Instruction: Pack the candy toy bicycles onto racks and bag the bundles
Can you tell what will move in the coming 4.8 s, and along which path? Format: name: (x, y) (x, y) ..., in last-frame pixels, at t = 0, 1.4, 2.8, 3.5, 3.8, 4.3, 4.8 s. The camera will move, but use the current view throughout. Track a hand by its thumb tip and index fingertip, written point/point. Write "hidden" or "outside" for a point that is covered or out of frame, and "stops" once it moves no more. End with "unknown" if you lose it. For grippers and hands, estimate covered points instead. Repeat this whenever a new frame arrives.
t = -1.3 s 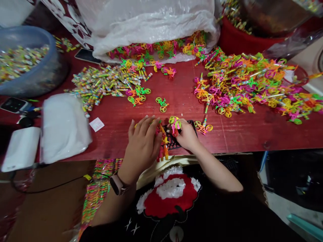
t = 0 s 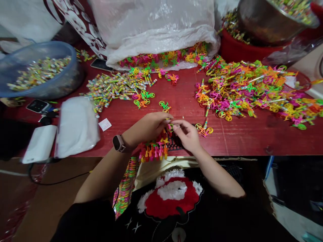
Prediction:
black plastic rack: (167, 141) (167, 141) (169, 141) (172, 134) stops
lime green toy wheel: hidden (179, 114) (105, 133) stops
orange and yellow candy toy bicycle: (204, 128) (204, 128) (203, 130) (189, 138) (181, 141) (174, 141) (173, 141)
left hand: (169, 121)/(174, 122) (167, 119)/(167, 124) (159, 131)/(163, 123) (170, 137)/(174, 130) (167, 135)/(173, 124) (169, 136)/(174, 127) (178, 143)/(176, 135)
right hand: (175, 129)/(171, 124) (182, 118)/(177, 110) (209, 124)/(199, 123) (175, 142)/(174, 139) (171, 142)/(168, 141) (176, 143)/(172, 146) (173, 142)/(172, 145)

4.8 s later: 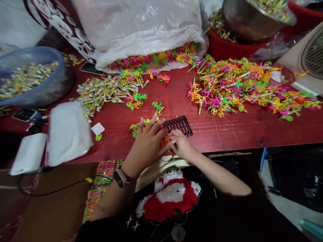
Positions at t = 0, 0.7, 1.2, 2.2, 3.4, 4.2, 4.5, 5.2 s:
black plastic rack: (166, 132) (166, 132) (165, 135) (158, 138) (159, 138) (161, 139) (163, 135) (161, 133)
yellow and pink candy toy bicycle: hidden hidden (203, 104) (164, 124) (161, 126) stops
green and yellow candy toy bicycle: hidden hidden hidden hidden hidden (211, 115) (210, 120) (169, 140)
left hand: (172, 141)/(169, 133) (171, 139)/(169, 132) (165, 138)/(165, 138) (159, 141)/(159, 140) (160, 140)/(160, 140) (161, 150)/(161, 135) (163, 146)/(160, 129) (160, 147)/(161, 131)
right hand: (168, 140)/(166, 143) (167, 140)/(165, 144) (198, 109)/(202, 111) (165, 130)/(161, 129) (167, 133)/(160, 129) (216, 114)/(213, 112) (201, 125)/(200, 124) (172, 143)/(167, 143)

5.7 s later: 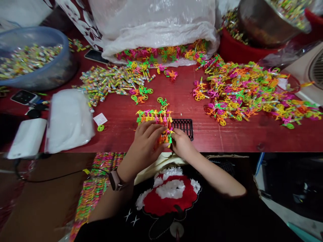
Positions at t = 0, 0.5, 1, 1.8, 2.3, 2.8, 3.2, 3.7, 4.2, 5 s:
black plastic rack: (166, 130) (166, 138) (167, 140) (166, 141) (162, 138) (163, 140) (164, 142) (165, 141) (164, 141) (166, 136)
green and yellow candy toy bicycle: (170, 138) (166, 150) (166, 150) (166, 150) (166, 150) (166, 150) (166, 150) (166, 150) (166, 150) hidden
pink candy toy bicycle: hidden hidden (225, 111) (174, 128) (175, 129) (171, 129) (171, 132) (172, 134) (172, 131) (172, 122)
orange and green candy toy bicycle: hidden hidden (208, 123) (208, 123) (208, 123) (208, 123) (208, 123) (208, 123) (208, 123) (215, 137)
left hand: (167, 143)/(168, 129) (164, 150)/(167, 136) (161, 151)/(165, 139) (171, 133)/(172, 121) (168, 131)/(172, 120) (172, 136)/(173, 120) (176, 133)/(174, 128) (175, 130)/(173, 130) (175, 129)/(174, 127) (172, 134)/(172, 127)
right hand: (172, 139)/(167, 141) (230, 111)/(228, 105) (230, 118)/(229, 116) (178, 131)/(175, 129) (175, 133)/(170, 132) (177, 134)/(171, 130) (209, 122)/(207, 119) (173, 133)/(169, 132) (173, 133)/(170, 132) (215, 143)/(218, 141)

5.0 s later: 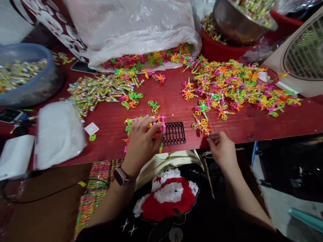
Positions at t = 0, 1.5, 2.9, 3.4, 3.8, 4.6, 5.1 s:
orange and green candy toy bicycle: (206, 132) (174, 136) (167, 141) (166, 140) (163, 139) (161, 145) (161, 145)
orange and yellow candy toy bicycle: (200, 124) (200, 124) (200, 124) (200, 124) (200, 124) (195, 128) (174, 123)
right hand: (207, 137)/(210, 136) (167, 139)/(168, 140) (169, 145)/(165, 144) (167, 141)/(165, 145) (164, 142)/(162, 143) (201, 134)/(202, 133) (167, 130)/(167, 127)

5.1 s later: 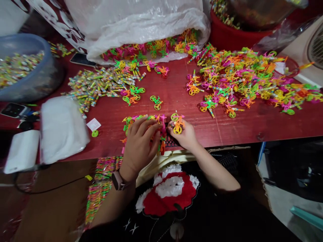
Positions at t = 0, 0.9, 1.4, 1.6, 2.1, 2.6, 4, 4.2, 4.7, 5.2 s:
black plastic rack: (157, 136) (156, 137) (157, 137) (157, 135) (156, 130) (156, 129) (156, 132) (156, 131) (154, 131) (153, 133)
orange and yellow candy toy bicycle: (177, 123) (166, 123) (166, 123) (166, 123) (166, 123) (166, 123) hidden hidden hidden hidden
yellow, orange and green candy toy bicycle: hidden hidden (203, 120) (205, 116) (180, 131) (168, 136) (167, 141) stops
pink and green candy toy bicycle: hidden hidden hidden hidden hidden hidden (216, 119) (175, 120) (169, 121) (169, 120)
left hand: (159, 134)/(163, 125) (159, 134)/(163, 125) (159, 133)/(163, 125) (159, 130)/(162, 122) (159, 125)/(161, 117) (159, 125)/(161, 117) (157, 131)/(159, 121) stops
right hand: (170, 129)/(170, 125) (185, 121)/(183, 119) (203, 128)/(204, 129) (207, 124)/(201, 122) (171, 134)/(171, 133) (173, 140)/(166, 137) (195, 116)/(195, 115) (171, 124)/(169, 123) (174, 127)/(167, 124) (184, 133)/(184, 131)

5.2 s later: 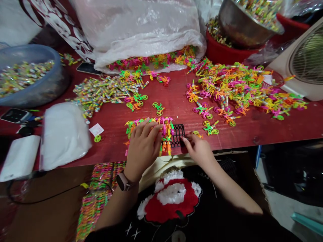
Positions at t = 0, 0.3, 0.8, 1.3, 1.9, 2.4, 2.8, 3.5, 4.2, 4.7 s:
yellow candy toy bicycle: (196, 136) (198, 134) (177, 161) (174, 162) (190, 143) (199, 131) (197, 128) (179, 140) (175, 141) (174, 141)
right hand: (185, 138)/(186, 136) (201, 142)/(200, 140) (179, 140)/(184, 137) (180, 167)/(173, 164) (196, 148)/(196, 145) (196, 138)/(195, 136) (185, 130)/(189, 131) (180, 144)/(173, 143) (180, 143)/(174, 145) (178, 141)/(172, 139)

